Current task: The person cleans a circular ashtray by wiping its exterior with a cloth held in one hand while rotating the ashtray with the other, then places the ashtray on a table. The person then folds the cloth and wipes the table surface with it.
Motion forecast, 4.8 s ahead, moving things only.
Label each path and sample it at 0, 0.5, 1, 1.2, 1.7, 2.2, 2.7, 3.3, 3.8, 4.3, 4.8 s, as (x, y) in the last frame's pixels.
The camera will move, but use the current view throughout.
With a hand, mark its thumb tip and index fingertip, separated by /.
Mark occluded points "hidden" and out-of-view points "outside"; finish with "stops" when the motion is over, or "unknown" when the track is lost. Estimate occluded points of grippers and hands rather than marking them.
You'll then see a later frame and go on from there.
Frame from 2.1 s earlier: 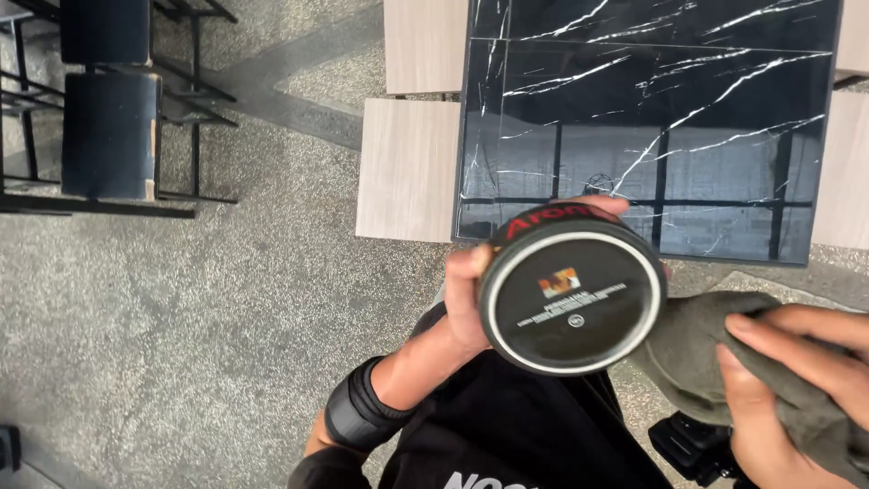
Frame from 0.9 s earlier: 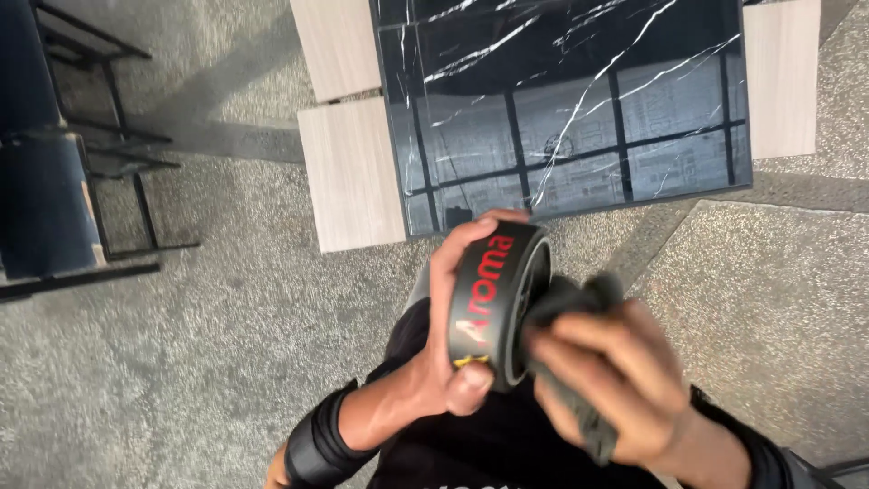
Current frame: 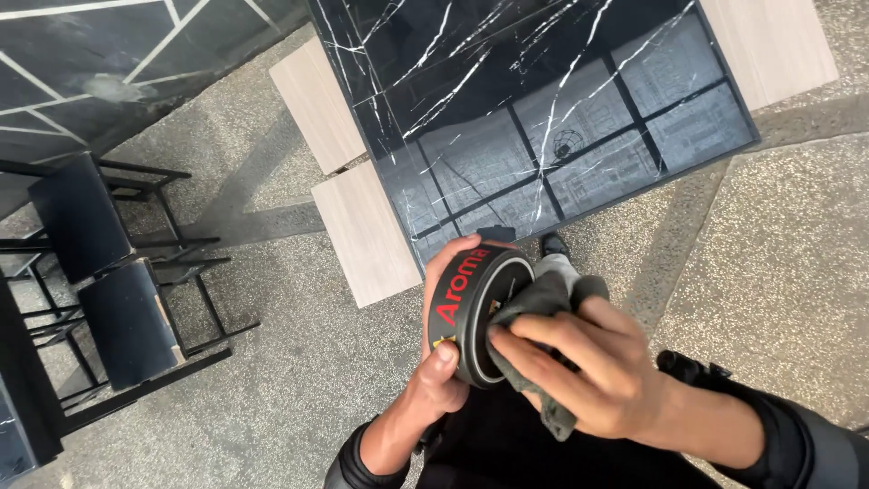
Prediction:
black round Aroma ashtray: (479, 314) (483, 317) (487, 320) (492, 322) (495, 321) (502, 318) (501, 317) (500, 318) (494, 327) (502, 329) (517, 333)
dark olive cloth: (543, 337) (556, 330) (564, 321) (562, 333) (571, 334) (582, 337) (581, 346) (584, 331) (578, 344) (580, 356) (606, 355)
left hand: (455, 348)/(472, 233) (459, 357)/(475, 239) (458, 369)/(478, 240) (465, 375)/(482, 243) (470, 370)/(490, 240) (499, 362)/(495, 242) (516, 360)/(498, 241) (523, 371)/(489, 258) (505, 368)/(489, 257) (523, 374)/(500, 260) (532, 385)/(516, 269)
right hand: (517, 356)/(504, 318) (521, 361)/(508, 322) (531, 365)/(516, 320) (531, 355)/(519, 318) (538, 344)/(530, 309) (545, 351)/(539, 322) (551, 345)/(541, 326) (552, 340)/(546, 321) (543, 343)/(534, 318) (550, 366)/(547, 340) (571, 350)/(570, 320)

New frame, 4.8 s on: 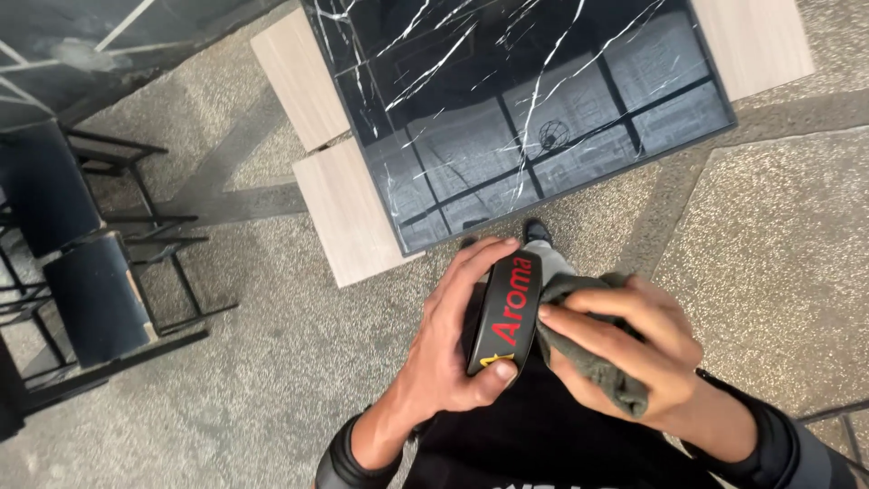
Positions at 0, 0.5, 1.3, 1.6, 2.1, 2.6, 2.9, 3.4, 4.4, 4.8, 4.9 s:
black round Aroma ashtray: (504, 314) (489, 327) (492, 302) (491, 300) (489, 301) (495, 303) (494, 300) (497, 316) (499, 320) (500, 328) (495, 329)
dark olive cloth: (592, 337) (588, 326) (592, 337) (588, 322) (590, 322) (594, 326) (588, 329) (592, 330) (609, 342) (606, 345) (605, 348)
left hand: (516, 366)/(505, 250) (471, 379)/(502, 260) (511, 367)/(497, 245) (506, 360)/(509, 235) (506, 363)/(505, 237) (511, 365)/(514, 243) (511, 363)/(512, 241) (501, 381)/(529, 264) (512, 390)/(535, 278) (506, 399)/(530, 289) (502, 400)/(524, 291)
right hand: (557, 332)/(557, 302) (553, 325)/(553, 289) (558, 359)/(545, 334) (550, 367)/(526, 329) (547, 354)/(536, 314) (556, 356)/(541, 316) (552, 358)/(535, 324) (554, 371)/(539, 334) (565, 375)/(554, 331) (566, 369)/(556, 329) (564, 386)/(551, 340)

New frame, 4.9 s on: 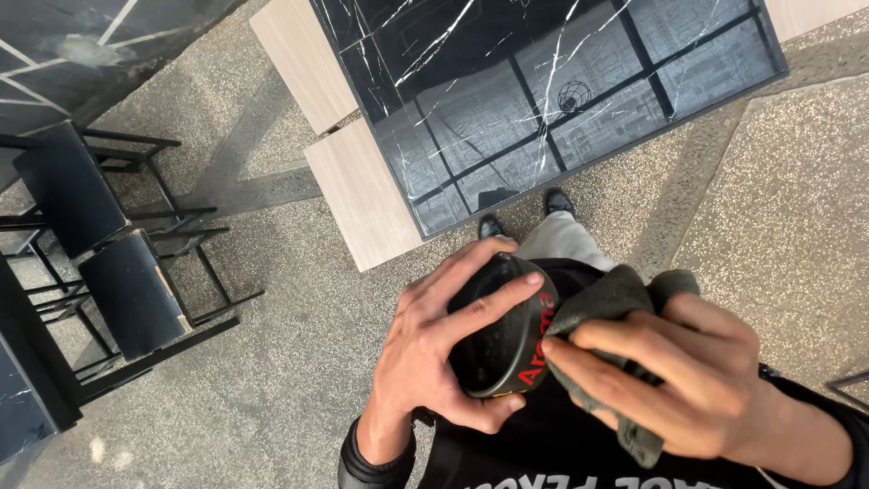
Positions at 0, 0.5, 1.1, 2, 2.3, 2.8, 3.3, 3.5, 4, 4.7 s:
black round Aroma ashtray: (501, 327) (496, 347) (481, 362) (490, 351) (485, 347) (418, 350) (475, 291) (480, 297) (491, 298) (490, 303)
dark olive cloth: (616, 345) (600, 337) (593, 317) (593, 338) (598, 331) (613, 309) (621, 316) (565, 300) stops
left hand: (511, 401)/(530, 288) (490, 421)/(530, 311) (445, 429)/(512, 315) (466, 414)/(519, 305) (457, 408)/(517, 300) (326, 367)/(425, 282) (390, 300)/(480, 209) (420, 314)/(480, 213) (461, 329)/(491, 213) (450, 324)/(486, 213)
right hand: (575, 385)/(559, 338) (566, 374)/(546, 341) (563, 335)/(547, 301) (559, 339)/(547, 309) (560, 342)/(543, 321) (586, 328)/(570, 302) (595, 311)/(578, 283) (538, 304)/(521, 273) (535, 292)/(517, 265) (540, 288)/(523, 255)

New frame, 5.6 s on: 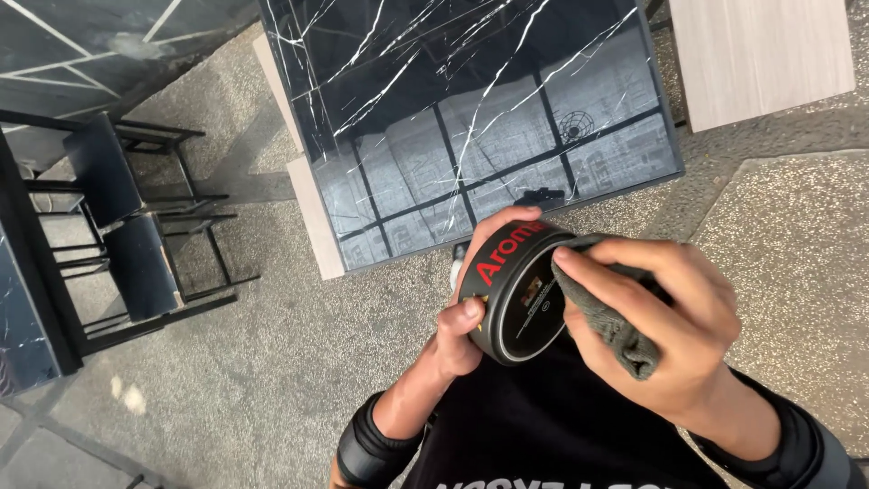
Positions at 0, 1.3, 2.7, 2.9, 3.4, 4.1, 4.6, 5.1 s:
black round Aroma ashtray: (521, 292) (534, 297) (515, 264) (474, 229) (475, 134) (521, 44) (545, 88) hidden
dark olive cloth: (608, 302) (596, 303) (619, 312) (688, 305) (660, 397) outside outside outside
left hand: (479, 310)/(530, 213) (493, 326)/(531, 219) (523, 286)/(506, 204) (499, 245)/(467, 180) (502, 156)/(475, 97) (528, 80)/(519, 17) (575, 214)/(592, 184) outside
right hand: (571, 295)/(565, 254) (559, 308)/(555, 268) (593, 315)/(584, 281) (658, 309)/(657, 281) (647, 379)/(660, 361) (618, 475)/(652, 463) (669, 488)/(723, 484) (689, 448)/(744, 444)

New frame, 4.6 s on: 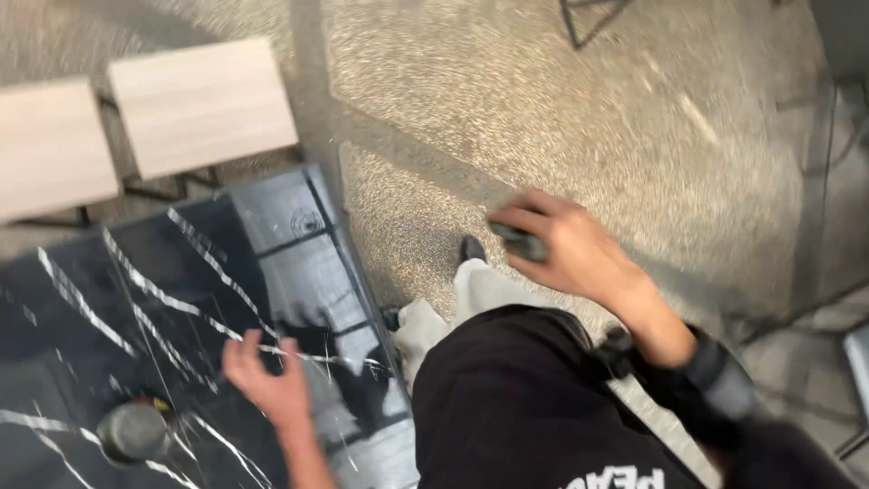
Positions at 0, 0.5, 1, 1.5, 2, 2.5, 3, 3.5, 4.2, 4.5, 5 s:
dark olive cloth: (519, 240) (532, 177) (550, 175) (593, 33) outside outside outside outside outside outside outside
left hand: (295, 346)/(258, 338) (659, 315)/(723, 249) (736, 252)/(766, 191) (742, 83)/(817, 26) outside outside outside outside outside outside outside
right hand: (510, 264)/(490, 225) (477, 239)/(456, 205) (513, 184)/(504, 161) (582, 7)/(576, 8) outside outside outside outside outside outside outside

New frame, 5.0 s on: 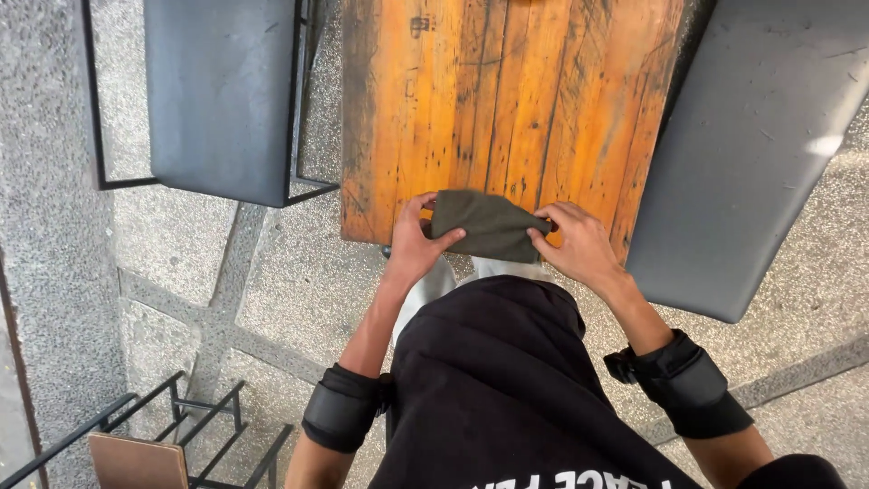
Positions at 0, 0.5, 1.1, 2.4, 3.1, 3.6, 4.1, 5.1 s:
dark olive cloth: (486, 225) (490, 174) (493, 160) (496, 204) (514, 73) (501, 157) (496, 201) (486, 204)
left hand: (462, 231)/(434, 194) (479, 206)/(466, 167) (473, 183)/(473, 148) (483, 228)/(477, 194) (491, 101)/(497, 62) (481, 189)/(485, 152) (485, 241)/(480, 200) (460, 237)/(465, 200)
right hand: (532, 229)/(540, 213) (513, 218)/(513, 176) (502, 210)/(508, 168) (497, 254)/(510, 210) (509, 139)/(523, 79) (506, 222)/(512, 164) (499, 256)/(508, 205) (495, 257)/(495, 212)

